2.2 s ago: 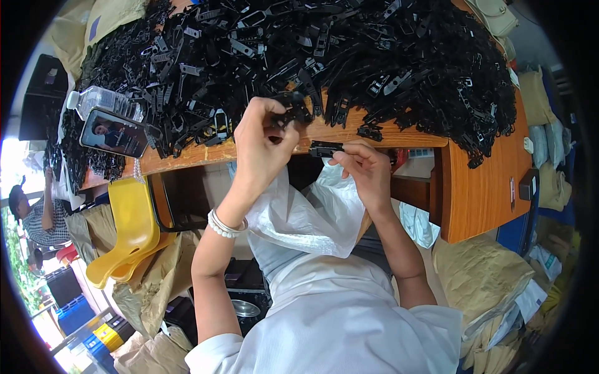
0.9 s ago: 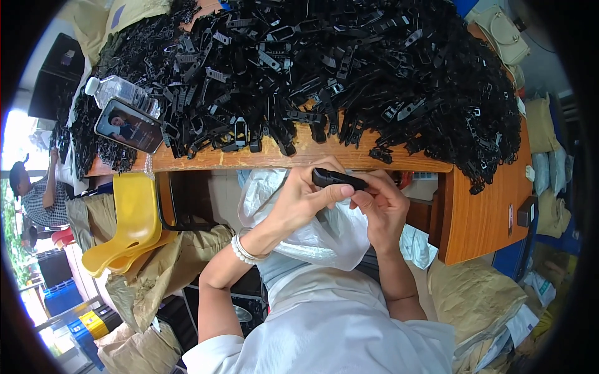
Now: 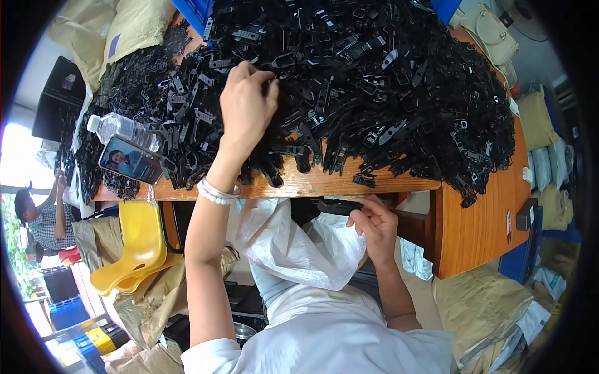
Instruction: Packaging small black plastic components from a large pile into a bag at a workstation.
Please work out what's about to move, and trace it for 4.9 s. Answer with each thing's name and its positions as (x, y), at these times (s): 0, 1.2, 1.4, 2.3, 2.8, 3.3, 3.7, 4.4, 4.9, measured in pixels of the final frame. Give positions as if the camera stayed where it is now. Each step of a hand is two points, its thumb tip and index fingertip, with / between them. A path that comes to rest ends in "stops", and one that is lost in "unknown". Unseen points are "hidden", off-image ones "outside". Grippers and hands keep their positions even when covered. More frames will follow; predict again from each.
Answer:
black plastic clip body: (341, 208) (309, 219) (317, 216) (335, 225) (337, 233) (330, 239) (329, 233) (320, 240) hidden
black plastic clip lever: hidden (295, 188) (309, 186) (324, 212) (325, 225) (320, 227) (321, 219) (318, 238) hidden
left hand: (273, 83)/(269, 77) (283, 162)/(292, 150) (320, 197)/(311, 171) (322, 226)/(326, 204) (319, 241)/(327, 211) (318, 221)/(328, 213) (324, 241)/(325, 214) (320, 255)/(321, 229) (340, 207)/(339, 193)
right hand: (352, 213)/(350, 201) (323, 214)/(314, 200) (323, 222)/(319, 207) (342, 232)/(343, 221) (350, 227)/(347, 217) (342, 240)/(343, 229) (336, 237)/(343, 227) (333, 246)/(331, 226) (374, 187)/(375, 175)

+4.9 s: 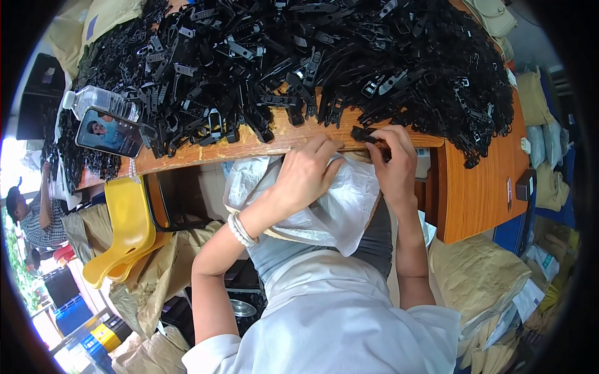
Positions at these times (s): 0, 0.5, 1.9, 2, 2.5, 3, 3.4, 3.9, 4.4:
small black buckle insert: (365, 136) (352, 141) (364, 159) (384, 140) (378, 139) (354, 161) (350, 147) (334, 160) (320, 154)
small black buckle insert: hidden hidden hidden (366, 186) (340, 129) stops
black plastic clip body: hidden hidden hidden hidden hidden hidden hidden (267, 127) (303, 142)
left hand: (339, 164)/(338, 148) (346, 151)/(343, 127) (353, 164)/(357, 170) (356, 178)/(359, 182) (328, 154)/(334, 137) (340, 169)/(345, 143) (342, 178)/(344, 156) (255, 126)/(266, 104) (301, 145)/(290, 138)
right hand: (374, 143)/(376, 130) (362, 148)/(363, 140) (382, 146)/(370, 141) (394, 135)/(384, 129) (390, 141)/(392, 134) (367, 153)/(364, 146) (349, 167)/(350, 151) (338, 172)/(339, 163) (327, 170)/(330, 158)

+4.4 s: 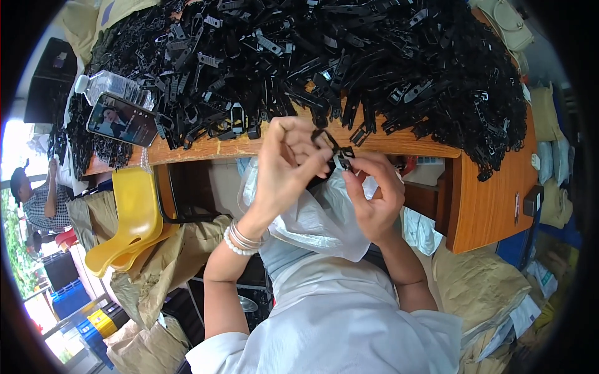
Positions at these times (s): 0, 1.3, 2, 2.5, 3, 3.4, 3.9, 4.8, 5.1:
black plastic clip body: (326, 144) (350, 155) (330, 177) (330, 173) (357, 166) (345, 175) (363, 162) (342, 184) (325, 198)
black plastic clip cover: hidden (277, 134) (316, 170) (326, 169) hidden hidden hidden hidden hidden
black plastic clip lever: hidden hidden hidden hidden hidden hidden (361, 120) (338, 180) hidden
left hand: (324, 147)/(313, 139) (278, 160)/(278, 148) (325, 181)/(324, 169) (341, 184)/(337, 181) outside outside (354, 104)/(361, 107) (344, 206)/(345, 175) (300, 165)/(302, 152)
right hand: (347, 174)/(351, 162) (362, 169)/(360, 155) (341, 182)/(344, 176) (347, 178)/(347, 159) (374, 170)/(371, 157) (363, 179)/(358, 166) (382, 170)/(381, 147) (358, 190)/(357, 171) (348, 195)/(344, 182)

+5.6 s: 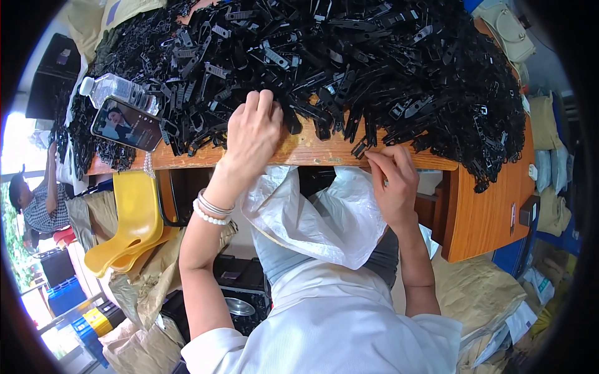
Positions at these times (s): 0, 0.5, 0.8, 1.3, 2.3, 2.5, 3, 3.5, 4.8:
small black buckle insert: (360, 149) (354, 155) (346, 171) (339, 179) hidden hidden hidden hidden hidden
black plastic clip body: hidden (294, 144) (320, 178) (328, 183) (361, 174) (356, 164) (341, 180) (332, 183) (390, 174)
black plastic clip cover: hidden hidden hidden hidden (282, 117) (274, 133) (327, 175) (329, 179) hidden
left hand: (272, 123)/(271, 110) (294, 156)/(293, 140) (323, 185)/(329, 162) (328, 193)/(338, 167) (291, 131)/(277, 131) (282, 150)/(270, 143) (317, 194)/(314, 173) (345, 189)/(342, 181) (314, 163)/(310, 146)
right hand: (373, 161)/(370, 153) (365, 164)/(359, 156) (355, 182)/(352, 174) (344, 194)/(341, 188) (373, 183)/(370, 179) (365, 178)/(365, 171) (359, 182)/(357, 177) (348, 191)/(355, 180) (404, 179)/(400, 166)

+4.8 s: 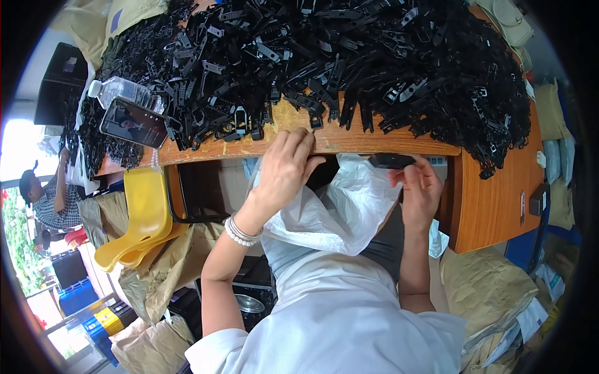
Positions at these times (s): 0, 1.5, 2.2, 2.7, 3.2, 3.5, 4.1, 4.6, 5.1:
black plastic clip body: (391, 161) (406, 162) (347, 158) (350, 156) (354, 154) (355, 155) (365, 149) (372, 154) (347, 181)
black plastic clip lever: hidden hidden (298, 117) (310, 131) (310, 127) (308, 127) (299, 141) (326, 144) (346, 158)
left hand: (315, 153)/(310, 136) (290, 115)/(285, 112) (311, 150)/(311, 131) (303, 144)/(308, 118) (301, 140)/(305, 120) (295, 141)/(300, 118) (298, 141)/(292, 127) (322, 141)/(319, 135) (336, 167)/(344, 156)
right hand: (406, 166)/(402, 152) (423, 167)/(420, 151) (361, 160)/(359, 153) (365, 157)/(363, 151) (368, 156)/(367, 150) (368, 156)/(367, 150) (378, 153)/(376, 144) (387, 157)/(386, 147) (359, 187)/(362, 173)

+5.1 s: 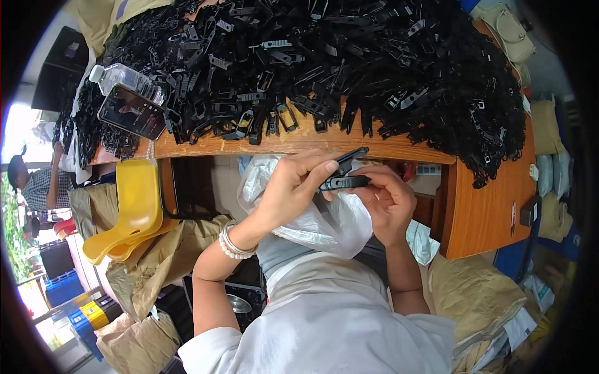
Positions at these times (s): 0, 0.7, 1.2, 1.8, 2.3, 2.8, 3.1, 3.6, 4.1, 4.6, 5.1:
black plastic clip body: (344, 183) (343, 185) (330, 185) hidden hidden hidden hidden hidden hidden hidden hidden
black plastic clip lever: (344, 161) (340, 180) hidden hidden hidden hidden hidden hidden hidden hidden hidden
black plastic clip body: (286, 117) (286, 117) (286, 117) (309, 134) (332, 146) (355, 159) (340, 153) (349, 185) (345, 178) (381, 160) (365, 155)
small black buckle insert: hidden hidden hidden (390, 131) (388, 135) (388, 150) (359, 171) (353, 189) hidden hidden hidden
left hand: (334, 169)/(342, 159) (337, 198)/(340, 171) (302, 162)/(305, 141) (302, 151)/(305, 142) (359, 171)/(360, 161) (356, 171)/(365, 152) (345, 178)/(347, 153) (333, 180)/(359, 194) (332, 181)/(356, 190) (320, 137)/(325, 120) (317, 132)/(308, 117)
right hand: (356, 189)/(359, 176) (356, 192)/(361, 167) (349, 192)/(343, 176) (407, 128)/(407, 120) (397, 127)/(397, 123) (393, 145)/(393, 137) (368, 169)/(369, 161) (361, 184)/(353, 176) (354, 196)/(360, 174) (388, 174)/(389, 166) (380, 163)/(375, 156)

